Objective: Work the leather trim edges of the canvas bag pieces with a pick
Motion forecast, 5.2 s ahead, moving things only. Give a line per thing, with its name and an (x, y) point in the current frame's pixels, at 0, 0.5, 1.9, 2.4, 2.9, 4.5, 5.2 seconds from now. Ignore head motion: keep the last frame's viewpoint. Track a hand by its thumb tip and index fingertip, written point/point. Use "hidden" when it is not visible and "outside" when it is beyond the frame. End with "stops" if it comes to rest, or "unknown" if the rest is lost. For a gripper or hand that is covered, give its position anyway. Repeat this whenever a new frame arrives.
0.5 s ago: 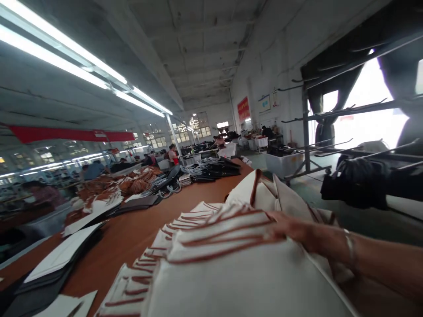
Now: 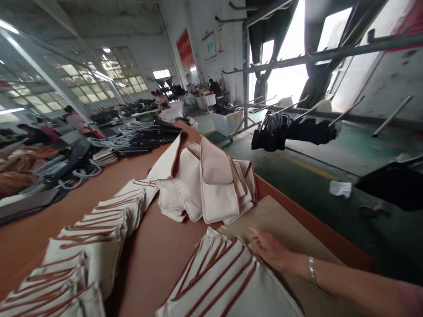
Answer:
metal pick with red handle: hidden (289, 265) outside outside outside outside outside
stack of cream canvas bag pieces: (190, 285) (227, 290) outside outside stops
right hand: (256, 248)/(249, 232) (294, 271)/(288, 263) outside unknown

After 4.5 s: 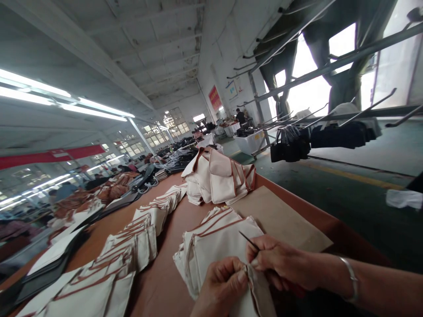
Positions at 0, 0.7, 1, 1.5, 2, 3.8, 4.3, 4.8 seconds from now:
metal pick with red handle: (254, 246) (271, 232) (273, 237) (267, 234) (264, 232) (273, 231) (273, 251) (266, 241)
cream canvas bag piece with brown trim: (254, 295) (266, 278) (269, 286) (268, 281) (267, 275) (274, 266) (268, 264) (276, 267)
left hand: (247, 276)/(247, 285) (259, 250)/(259, 262) (266, 258)/(262, 270) (254, 255)/(259, 266) (255, 254)/(258, 266) (254, 261)/(257, 271) unknown
right hand: (256, 267)/(251, 268) (269, 249)/(265, 250) (269, 252)/(267, 255) (268, 255)/(263, 254) (266, 255)/(262, 251) (266, 243)/(278, 256) (280, 257)/(274, 259) (275, 250)/(278, 257)

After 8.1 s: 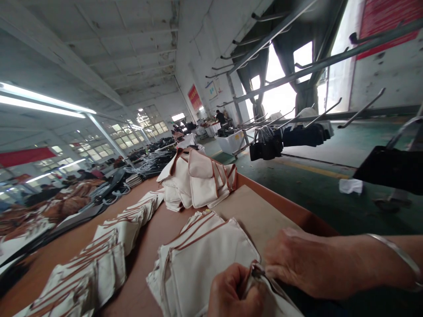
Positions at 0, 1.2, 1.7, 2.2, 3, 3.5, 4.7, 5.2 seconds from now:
metal pick with red handle: (270, 280) (275, 282) (270, 225) (249, 238) (250, 244) (247, 250) (262, 250) (264, 264)
cream canvas bag piece with brown trim: (270, 298) (276, 298) (275, 298) (252, 290) (257, 298) (258, 297) (270, 303) (268, 303)
right hand: (274, 275)/(281, 286) (285, 282)/(301, 290) (261, 250)/(264, 247) (252, 270)/(244, 260) (255, 268)/(249, 272) (254, 282)/(245, 275) (257, 276)/(266, 290) (267, 288)/(273, 291)

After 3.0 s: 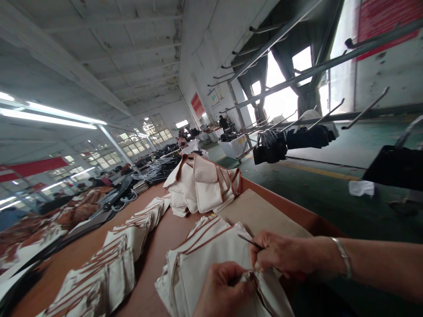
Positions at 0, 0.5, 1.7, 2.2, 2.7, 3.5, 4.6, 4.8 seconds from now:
metal pick with red handle: (256, 245) (254, 250) (267, 248) (270, 261) (277, 233) (258, 213) (269, 243) (270, 241)
cream canvas bag piece with brown trim: (264, 296) (265, 296) (275, 296) (274, 297) (273, 286) (277, 279) (274, 286) (276, 286)
right hand: (261, 268)/(256, 271) (261, 281)/(252, 274) (263, 271)/(272, 285) (273, 283)/(278, 286) (273, 268)/(277, 269) (262, 245)/(259, 237) (272, 269)/(276, 272) (271, 276)/(276, 269)

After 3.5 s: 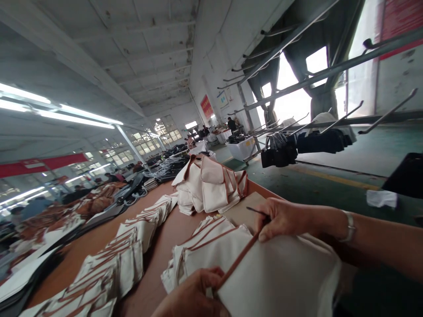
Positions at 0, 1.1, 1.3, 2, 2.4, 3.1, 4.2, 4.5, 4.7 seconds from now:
metal pick with red handle: (262, 214) (272, 243) (273, 241) (276, 237) (277, 238) (277, 243) (305, 299) (299, 304) (297, 302)
cream canvas bag piece with brown trim: (278, 277) (275, 284) (277, 285) (282, 287) (282, 287) (285, 292) (281, 290) (282, 288) (281, 284)
right hand: (264, 244)/(262, 237) (273, 268)/(278, 271) (273, 274)/(277, 268) (276, 269)/(270, 265) (276, 267)/(270, 264) (284, 277)/(278, 274) (291, 282)/(288, 287) (308, 304)/(287, 289) (309, 301)/(290, 289)

